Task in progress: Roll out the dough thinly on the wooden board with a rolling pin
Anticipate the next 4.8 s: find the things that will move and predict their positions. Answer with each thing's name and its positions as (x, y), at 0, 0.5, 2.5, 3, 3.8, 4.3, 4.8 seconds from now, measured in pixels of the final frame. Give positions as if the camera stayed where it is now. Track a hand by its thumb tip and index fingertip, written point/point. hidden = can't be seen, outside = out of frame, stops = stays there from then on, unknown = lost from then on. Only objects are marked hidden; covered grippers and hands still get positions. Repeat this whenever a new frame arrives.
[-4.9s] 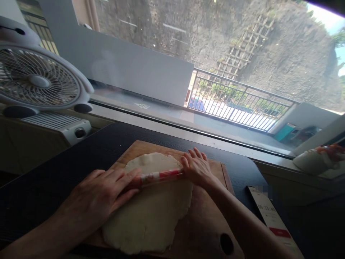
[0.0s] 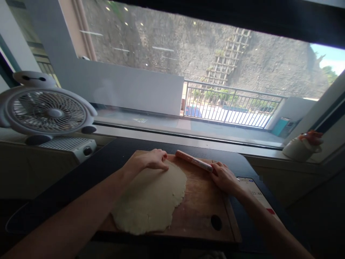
wooden rolling pin with red and white label: (202, 165) (204, 166) hidden hidden (200, 165) (157, 171) (154, 186)
flat sheet of pale dough: (151, 196) (152, 186) (148, 189) stops
left hand: (168, 169)/(167, 160) (170, 159)/(169, 158) (179, 178)/(175, 163) (181, 178)/(175, 162) (172, 165)/(165, 153) (162, 153)/(160, 155) (163, 177)/(165, 170)

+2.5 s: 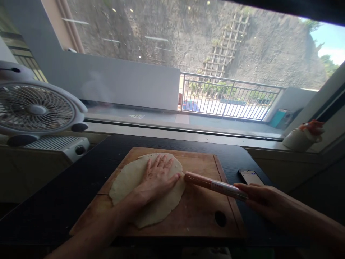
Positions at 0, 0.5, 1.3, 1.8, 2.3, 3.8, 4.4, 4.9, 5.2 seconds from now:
wooden rolling pin with red and white label: hidden hidden (202, 160) (157, 168) (154, 183) (196, 174) (196, 173) (198, 170) (195, 167)
left hand: (180, 174)/(175, 159) (182, 174)/(175, 158) (172, 162)/(163, 148) (161, 149)/(159, 151) (162, 174)/(165, 166) (181, 170)/(181, 160) (183, 171)/(183, 160) (184, 164)/(183, 154) (186, 154)/(183, 147)

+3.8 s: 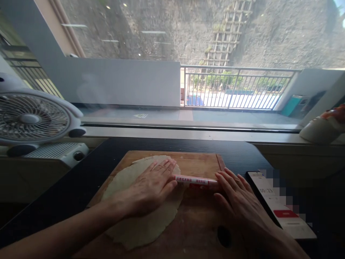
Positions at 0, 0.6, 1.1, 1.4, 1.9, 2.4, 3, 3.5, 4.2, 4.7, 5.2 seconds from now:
wooden rolling pin with red and white label: (195, 181) (195, 180) (197, 176) (194, 171) (197, 182) (196, 176) (194, 172) (194, 164) (195, 170) (193, 163) (194, 162)
left hand: (177, 178)/(178, 164) (179, 179)/(180, 165) (181, 170)/(181, 157) (183, 157)/(180, 149) (180, 174)/(182, 162) (181, 163)/(181, 153) (181, 154)/(179, 147) (181, 146)/(177, 139) (179, 151)/(178, 143) (180, 144)/(178, 137) (180, 141)/(177, 135)
right hand: (217, 192)/(215, 174) (217, 190)/(216, 172) (216, 180)/(216, 166) (214, 167)/(216, 157) (216, 189)/(217, 170) (215, 178)/(215, 164) (211, 170)/(213, 158) (210, 160)/(212, 152) (210, 171)/(210, 158) (208, 159)/(210, 151) (208, 155)/(210, 149)

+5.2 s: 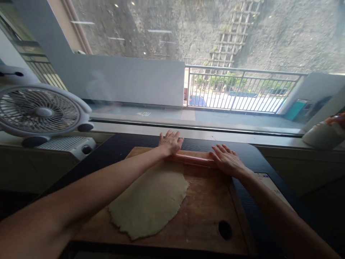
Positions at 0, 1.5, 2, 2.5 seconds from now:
wooden rolling pin with red and white label: (196, 160) (169, 179) (168, 173) (169, 170)
left hand: (184, 139)/(180, 133) (159, 170)/(163, 159) (158, 157)/(163, 147) (158, 158)/(160, 150)
right hand: (211, 154)/(212, 147) (188, 171)/(191, 171) (182, 161)/(186, 151) (182, 158)/(184, 150)

